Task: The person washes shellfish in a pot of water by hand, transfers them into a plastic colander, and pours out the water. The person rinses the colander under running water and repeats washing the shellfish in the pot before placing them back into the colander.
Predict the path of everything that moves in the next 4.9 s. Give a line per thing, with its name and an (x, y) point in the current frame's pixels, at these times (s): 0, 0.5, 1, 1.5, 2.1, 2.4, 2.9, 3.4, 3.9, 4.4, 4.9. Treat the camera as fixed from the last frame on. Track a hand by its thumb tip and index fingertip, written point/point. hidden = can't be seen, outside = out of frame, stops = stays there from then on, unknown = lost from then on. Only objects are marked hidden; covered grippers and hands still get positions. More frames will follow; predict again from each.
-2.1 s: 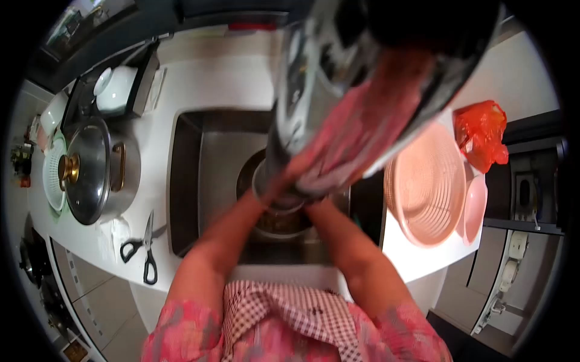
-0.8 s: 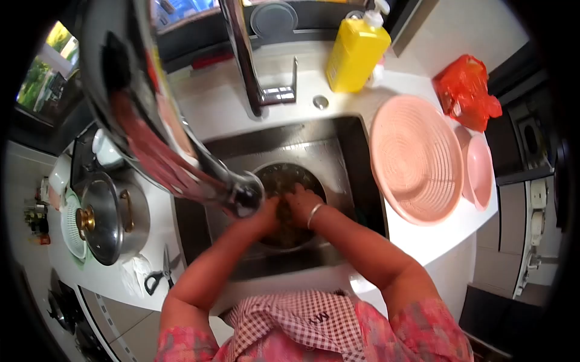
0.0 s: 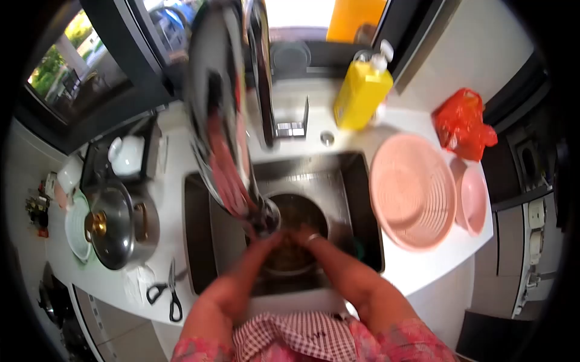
pink plastic colander: (412, 191) (412, 191) (412, 191) (412, 191) (412, 191) (412, 191) (412, 191) (412, 191) (412, 191) (412, 191) (378, 196)
first handful of shellfish meat: hidden (284, 227) (280, 228) (273, 231) (272, 233) (269, 236) (268, 241) (284, 237) (268, 232) (273, 235) (266, 248)
left hand: (282, 229)/(274, 226) (273, 221)/(276, 221) (278, 226)/(280, 221) (273, 232)/(273, 226) (270, 234)/(272, 229) (266, 237)/(269, 232) (267, 240)/(270, 236) (271, 232)/(282, 227) (258, 220)/(273, 214) (249, 223)/(272, 215) (241, 232)/(266, 226)
right hand: (281, 233)/(290, 229) (290, 216)/(283, 219) (295, 227)/(293, 222) (287, 231)/(283, 226) (285, 233)/(282, 229) (282, 236)/(279, 231) (282, 239)/(279, 235) (289, 238)/(291, 228) (261, 245)/(275, 220) (410, 235)/(377, 231) (380, 253)/(375, 246)

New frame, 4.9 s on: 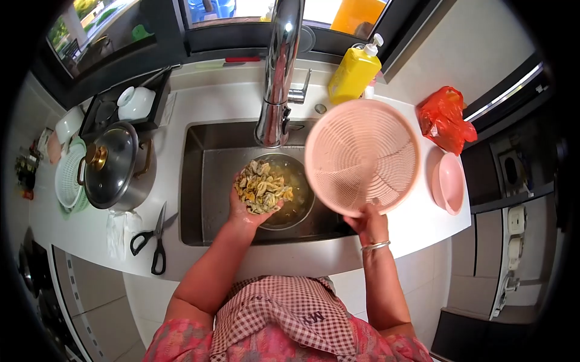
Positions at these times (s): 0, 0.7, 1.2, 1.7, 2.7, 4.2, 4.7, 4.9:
pink plastic colander: (362, 158) (278, 187) (311, 184) (341, 180) (467, 179) (415, 168) stops
first handful of shellfish meat: (261, 187) (282, 198) (305, 194) (328, 188) (458, 182) (403, 171) stops
left hand: (240, 171)/(263, 166) (261, 184)/(255, 180) (299, 193)/(300, 183) (258, 181)/(249, 167) (245, 204)/(240, 196) (277, 185)/(279, 175) (276, 186)/(272, 188) (278, 183)/(278, 185)
right hand: (364, 204)/(359, 200) (303, 226)/(300, 227) (336, 225)/(334, 230) (361, 227)/(352, 225) (464, 202)/(459, 200) (284, 184)/(282, 177) (274, 187)/(275, 188) (276, 182)/(277, 184)

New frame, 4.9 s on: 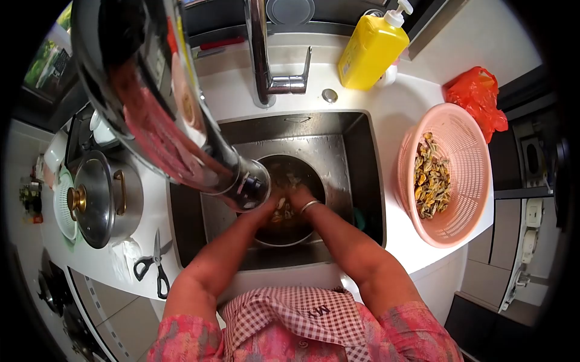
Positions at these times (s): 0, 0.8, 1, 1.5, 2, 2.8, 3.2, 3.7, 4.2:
second handful of shellfish meat: hidden hidden hidden hidden (279, 196) hidden hidden hidden (269, 185)
left hand: (283, 188)/(284, 187) (277, 201)/(273, 196) (274, 209)/(271, 201) (283, 197)/(281, 188) (288, 200)/(286, 192) (282, 196)/(276, 188) (276, 198)/(269, 198) (279, 187)/(279, 190) (277, 196)/(279, 194)
right hand: (281, 186)/(283, 185) (283, 213)/(286, 206) (290, 211)/(291, 199) (287, 200)/(291, 193) (281, 191)/(282, 195) (286, 197)/(289, 195) (276, 206)/(275, 208) (284, 188)/(274, 192) (285, 198)/(280, 193)

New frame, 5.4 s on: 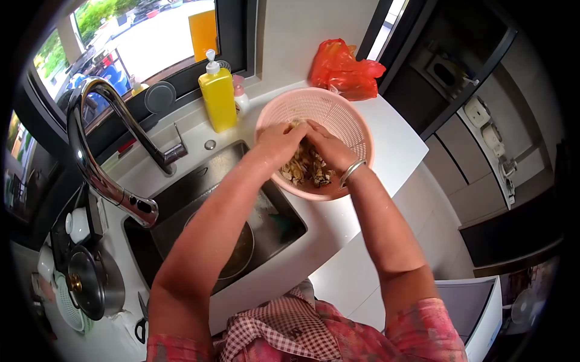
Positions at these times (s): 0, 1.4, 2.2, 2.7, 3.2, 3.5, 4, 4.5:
second handful of shellfish meat: (299, 127) (319, 146) hidden hidden hidden hidden hidden hidden
small handful of shellfish meat: hidden hidden hidden (199, 246) (190, 249) (201, 245) (297, 140) hidden
left hand: (298, 122)/(294, 124) (219, 246)/(215, 243) (210, 228)/(214, 228) (196, 227)/(201, 233) (189, 229)/(192, 236) (202, 223)/(205, 231) (286, 124)/(284, 130) (205, 224)/(204, 219)
right hand: (309, 129)/(307, 124) (227, 244)/(230, 243) (207, 219)/(203, 234) (234, 242)/(235, 234) (264, 245)/(263, 239) (259, 247)/(267, 246) stops

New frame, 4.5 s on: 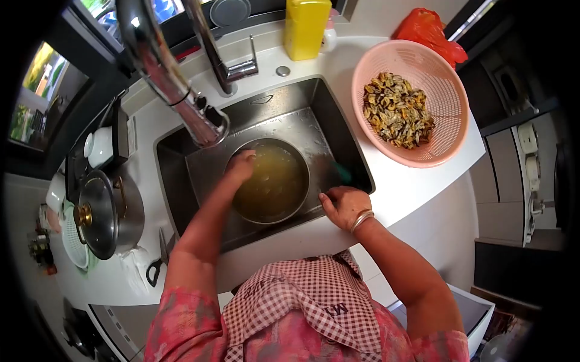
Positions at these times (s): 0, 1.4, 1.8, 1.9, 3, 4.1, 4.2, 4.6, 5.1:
left hand: (253, 157)/(252, 153) (267, 165)/(277, 173) (273, 158)/(275, 169) (273, 159)/(274, 170) (263, 148)/(261, 146) (274, 178)/(270, 174) (273, 172)/(267, 165) (294, 199)/(289, 197) (289, 197)/(291, 200)

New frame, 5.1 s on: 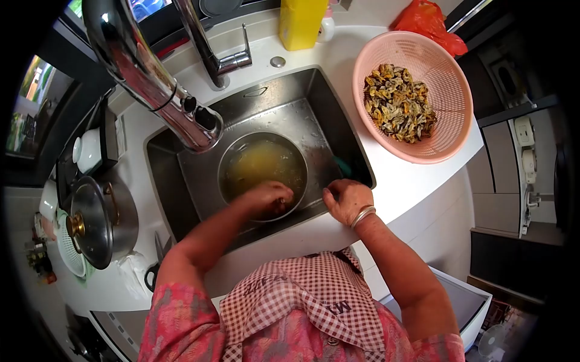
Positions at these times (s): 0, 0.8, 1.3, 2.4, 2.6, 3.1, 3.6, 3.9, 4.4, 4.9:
left hand: (287, 193)/(289, 197) (264, 159)/(260, 167) (383, 77)/(378, 75) (287, 194)/(282, 185) (293, 188)/(288, 179) (298, 177)/(293, 178) (261, 166)/(262, 166) (253, 156)/(253, 156) (276, 144)/(282, 147) (272, 139)/(275, 142)

